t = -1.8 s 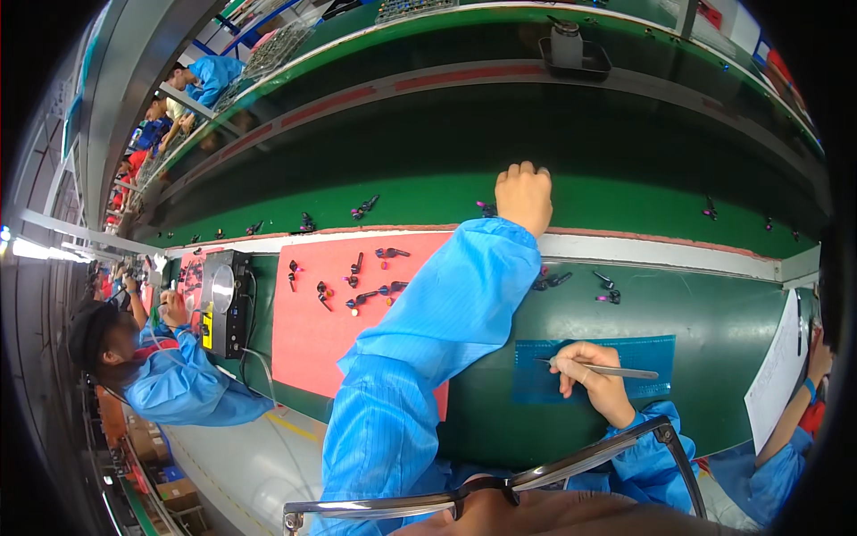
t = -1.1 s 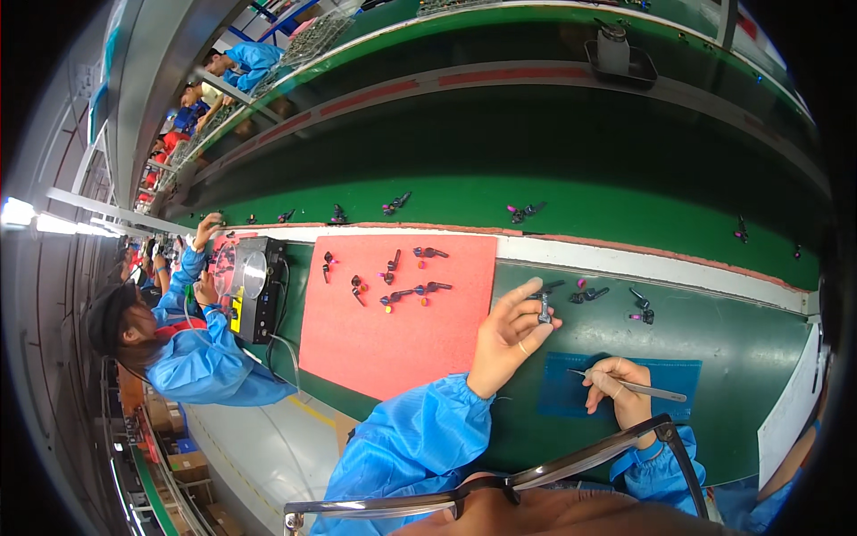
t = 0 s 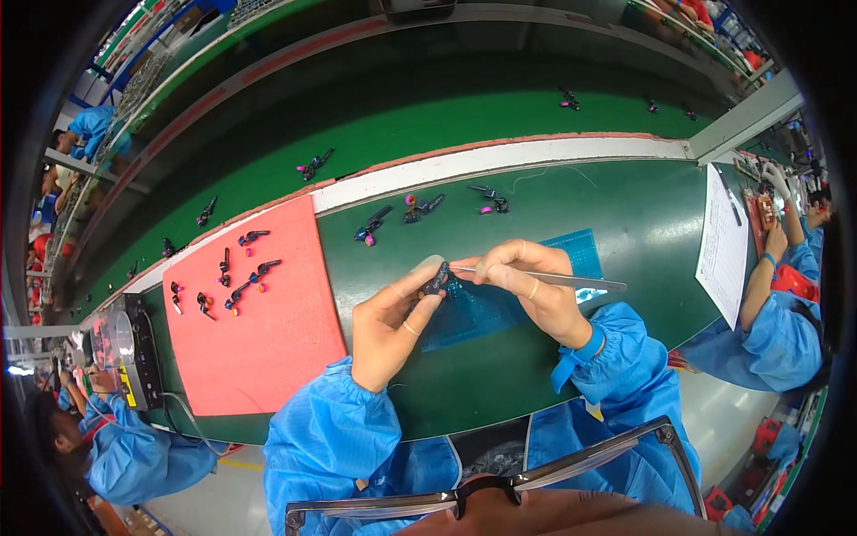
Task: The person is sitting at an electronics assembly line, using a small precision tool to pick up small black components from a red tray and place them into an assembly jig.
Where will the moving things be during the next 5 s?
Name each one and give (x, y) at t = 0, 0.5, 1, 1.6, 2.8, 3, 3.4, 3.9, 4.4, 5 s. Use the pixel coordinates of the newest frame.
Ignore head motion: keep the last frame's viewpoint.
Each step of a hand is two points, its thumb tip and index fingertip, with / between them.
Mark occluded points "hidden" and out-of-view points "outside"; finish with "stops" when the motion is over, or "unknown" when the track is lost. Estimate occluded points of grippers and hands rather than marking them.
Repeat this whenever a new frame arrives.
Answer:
metal tweezers: (542, 277) (544, 277) (539, 294) (538, 298) (522, 280) (525, 284) (522, 289) (522, 289) (522, 293) (520, 285)
black earbud with pink tip: (438, 279) (439, 279) (438, 278) (430, 272) (417, 261) (426, 269) stops
left hand: (436, 301)/(434, 265) (438, 302)/(435, 266) (437, 301)/(435, 265) (430, 295)/(427, 260) (420, 283)/(414, 248) (429, 292)/(422, 256) unknown
right hand: (498, 270)/(483, 274) (494, 270)/(481, 276) (483, 282)/(474, 279) (487, 284)/(480, 275) (462, 283)/(458, 288) (480, 278)/(468, 276) (474, 288)/(461, 284) (474, 286)/(460, 283) (471, 289)/(459, 284) (475, 282)/(470, 279)

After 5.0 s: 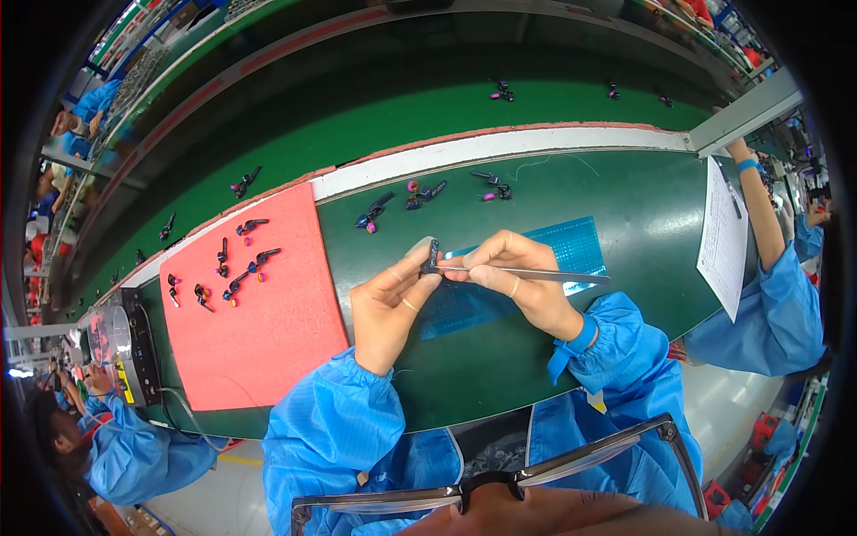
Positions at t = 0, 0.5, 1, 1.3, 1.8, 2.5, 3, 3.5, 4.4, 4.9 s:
metal tweezers: (525, 273) (526, 273) (524, 272) (526, 275) (520, 292) (516, 269) (516, 272) (516, 269) stops
black earbud with pink tip: (431, 257) (432, 258) (432, 258) (432, 259) (429, 265) (412, 251) (411, 250) (411, 250) hidden hidden
black earbud with pink tip: (502, 91) (502, 91) (502, 91) (502, 91) (502, 91) (502, 91) (502, 91) (502, 91) (430, 101) (453, 118)
right hand: (479, 270)/(474, 267) (480, 271)/(474, 268) (479, 270)/(473, 267) (476, 272)/(471, 269) (466, 290)/(461, 280) (459, 279)/(459, 269) (462, 283)/(457, 275) (461, 282)/(458, 275) (459, 275)/(456, 271) (462, 273)/(462, 269)

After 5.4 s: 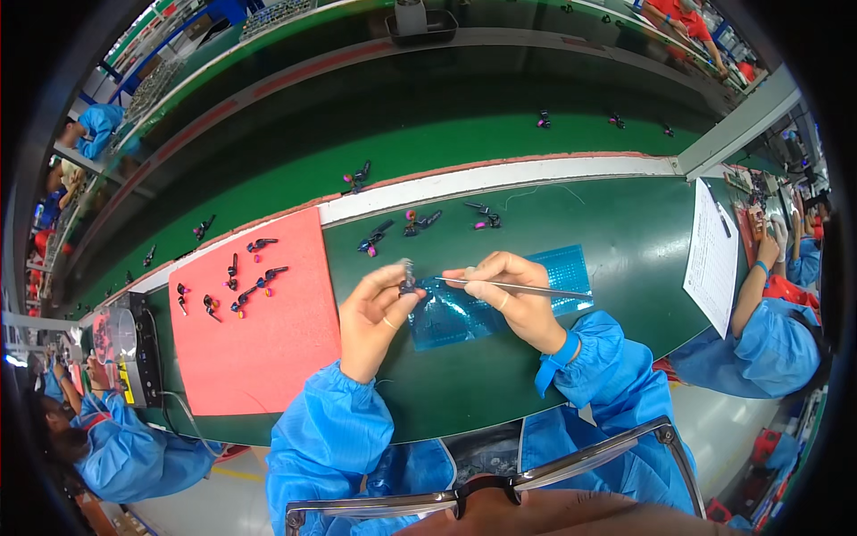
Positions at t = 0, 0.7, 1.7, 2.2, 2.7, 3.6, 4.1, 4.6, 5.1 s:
metal tweezers: (516, 288) (518, 295) (518, 305) (512, 288) (512, 296) (509, 299) (508, 307) (504, 324) (513, 290)
black earbud with pink tip: (408, 280) (427, 289) (430, 291) (411, 278) (418, 281) (422, 284) (422, 284) (420, 291) (408, 280)
left hand: (412, 299)/(399, 266) (431, 313)/(430, 284) (433, 316)/(432, 284) (415, 298)/(411, 272) (423, 305)/(419, 277) (426, 309)/(424, 281) (425, 306)/(425, 281) (418, 305)/(422, 286) (409, 293)/(411, 272)
right hand: (471, 286)/(471, 283) (474, 294)/(477, 290) (470, 297)/(473, 294) (461, 291)/(464, 288) (465, 297)/(468, 292) (462, 301)/(463, 296) (456, 305)/(459, 302) (452, 318)/(452, 313) (459, 295)/(461, 289)

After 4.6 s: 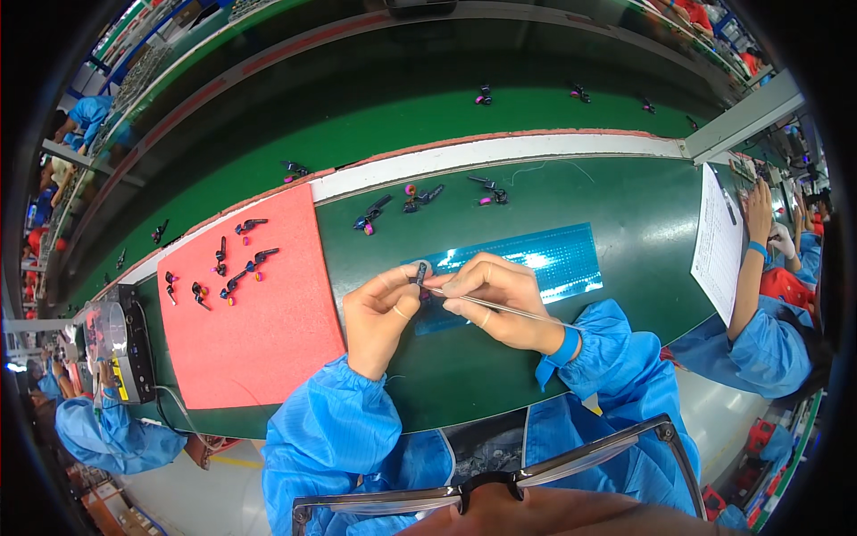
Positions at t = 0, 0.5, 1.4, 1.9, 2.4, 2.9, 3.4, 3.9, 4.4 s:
metal tweezers: (509, 310) (517, 272) (516, 269) (521, 277) (521, 277) (523, 286) (516, 274) stops
black earbud with pink tip: (419, 276) (407, 263) (403, 263) (429, 273) (428, 274) (429, 276) (406, 264) (407, 264) (357, 164)
left hand: (415, 289)/(419, 267) (405, 276)/(407, 252) (408, 281)/(404, 251) (428, 296)/(426, 264) (428, 297)/(426, 264) (429, 297)/(427, 266) (410, 282)/(407, 257) (410, 283)/(408, 258) (358, 176)/(360, 150)
right hand: (452, 304)/(452, 298) (459, 277)/(462, 271) (462, 273)/(464, 270) (473, 274)/(477, 269) (472, 274)/(477, 272) (470, 278)/(473, 275) (459, 276)/(462, 269) stops

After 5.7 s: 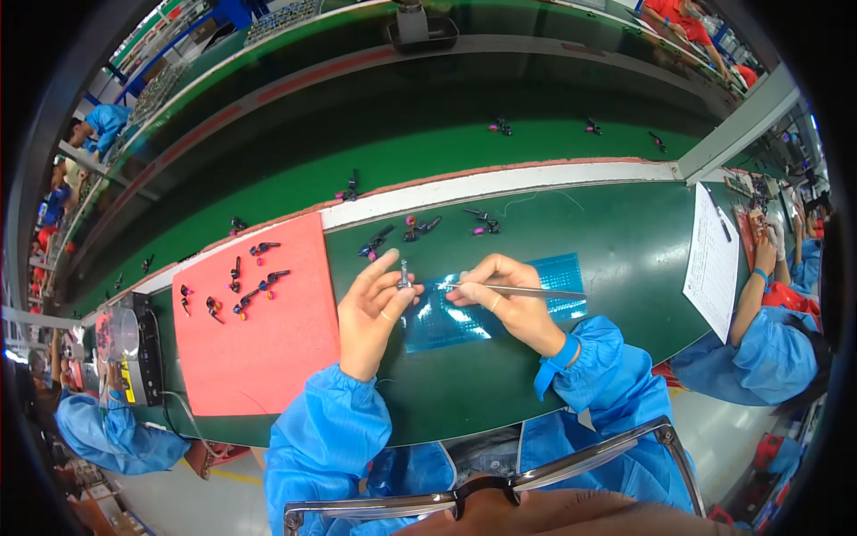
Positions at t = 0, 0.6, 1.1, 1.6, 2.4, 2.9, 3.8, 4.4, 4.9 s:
black earbud with pink tip: (349, 186) (349, 186) (349, 186) (349, 186) (339, 188) (303, 190) stops
black earbud with pink tip: (404, 277) (431, 293) (432, 294) (433, 294) (317, 202) (349, 225) (415, 273) (412, 274) (427, 282)
left hand: (412, 292)/(398, 256) (436, 315)/(433, 281) unknown

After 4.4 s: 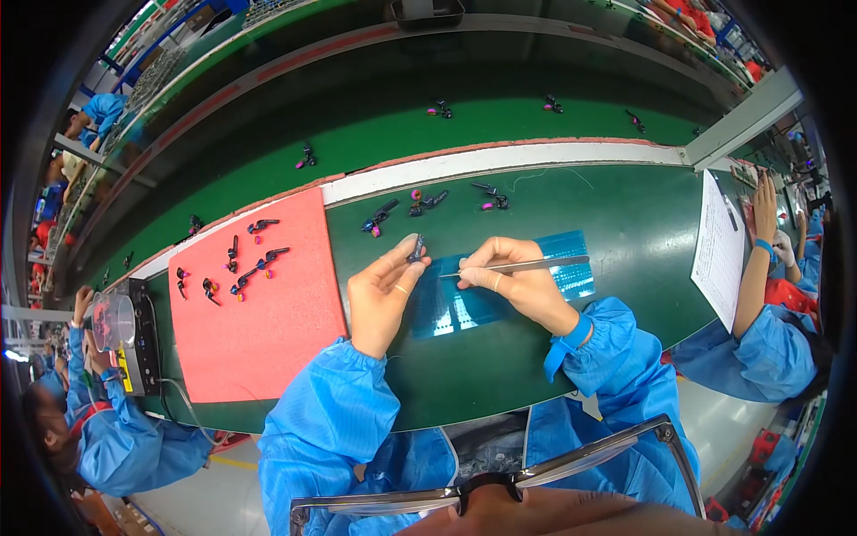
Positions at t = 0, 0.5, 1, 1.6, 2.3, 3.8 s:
black earbud with pink tip: (416, 249) (433, 258) (433, 258) (433, 258) (409, 250) hidden
black earbud with pink tip: (441, 109) (441, 109) (441, 109) (441, 109) (441, 109) (379, 116)
left hand: (421, 267)/(414, 239) (437, 281)/(428, 248) unknown

